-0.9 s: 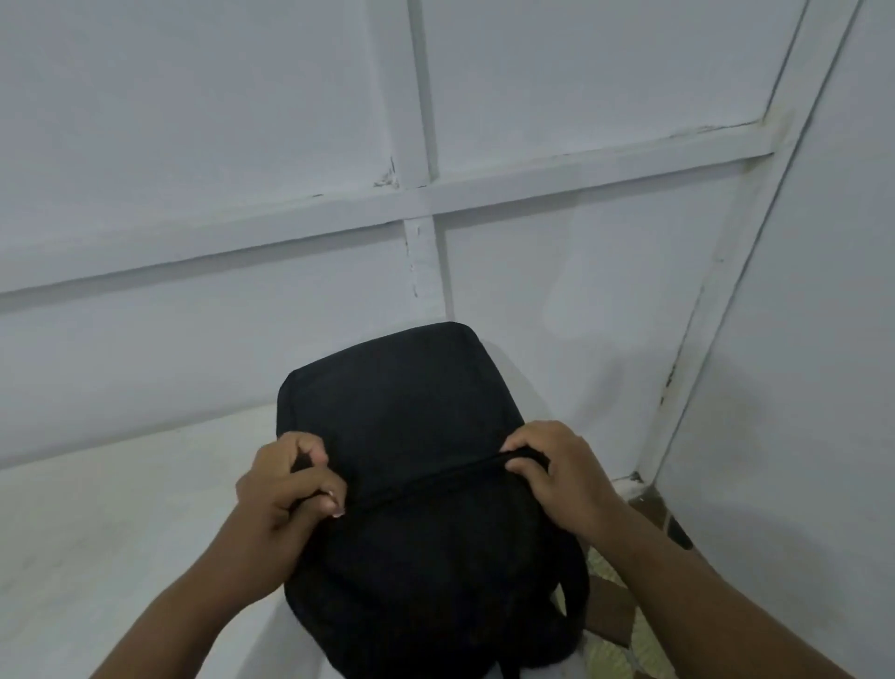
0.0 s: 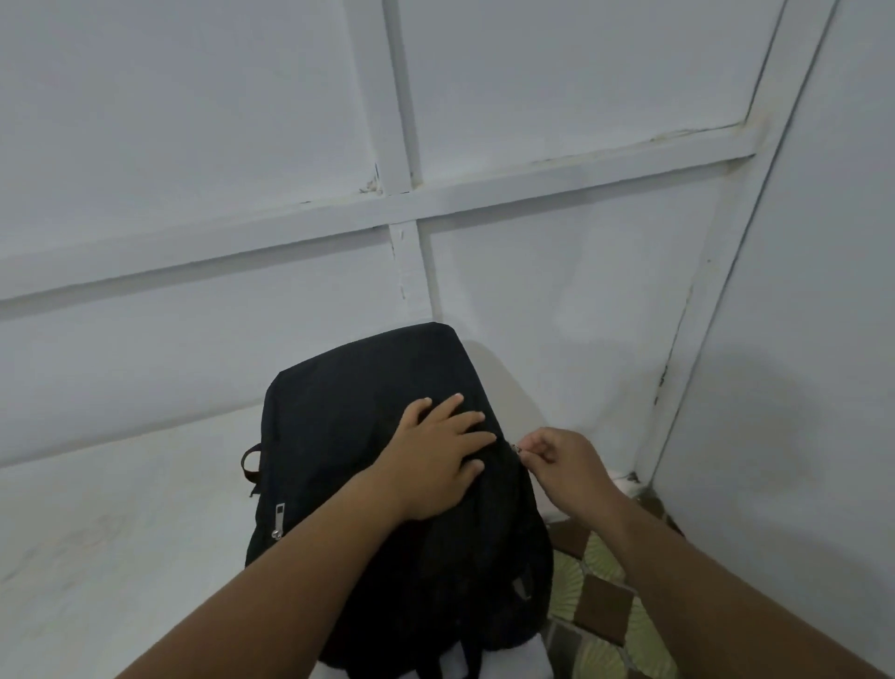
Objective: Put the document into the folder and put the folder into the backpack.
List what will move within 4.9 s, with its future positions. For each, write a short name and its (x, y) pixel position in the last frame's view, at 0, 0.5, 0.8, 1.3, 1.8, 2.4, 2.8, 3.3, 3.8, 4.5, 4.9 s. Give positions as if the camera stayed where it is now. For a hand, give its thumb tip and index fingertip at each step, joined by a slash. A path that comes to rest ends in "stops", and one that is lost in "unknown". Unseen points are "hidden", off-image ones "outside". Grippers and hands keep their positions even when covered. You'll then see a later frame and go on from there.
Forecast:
black backpack: (396, 497) (378, 480) (348, 489) (340, 484) (349, 493) (347, 503) (362, 503) (379, 518) (379, 534) (401, 522) (350, 464)
left hand: (484, 453)/(499, 425) (483, 465)/(501, 440) (461, 515)/(483, 497) (434, 638)/(426, 645) (311, 672)/outside (223, 601)/(226, 606) (241, 530)/(248, 527) (294, 433)/(303, 397) (300, 538)/(274, 547) (335, 484)/(372, 414) (272, 482)/(294, 395)
right hand: (521, 456)/(519, 460) (533, 602)/(523, 609) (478, 619)/(470, 639) (474, 654)/(427, 610) (491, 606)/(477, 611) (277, 635)/(299, 569) (311, 637)/(321, 602) (550, 654)/(508, 611) (418, 573)/(525, 553) (499, 531)/(517, 479) (431, 465)/(435, 405)

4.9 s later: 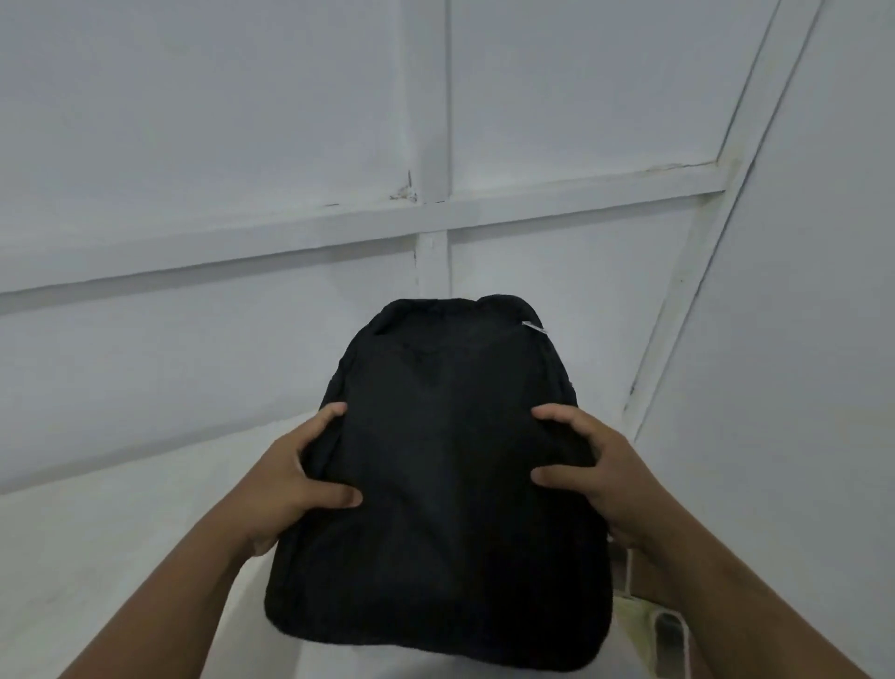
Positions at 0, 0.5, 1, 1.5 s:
black backpack: (445, 483) (91, 373) outside outside
left hand: (361, 510)/(361, 412) outside outside outside
right hand: (534, 479)/(531, 417) (222, 410)/(183, 341) (9, 429)/outside (74, 451)/(48, 413)

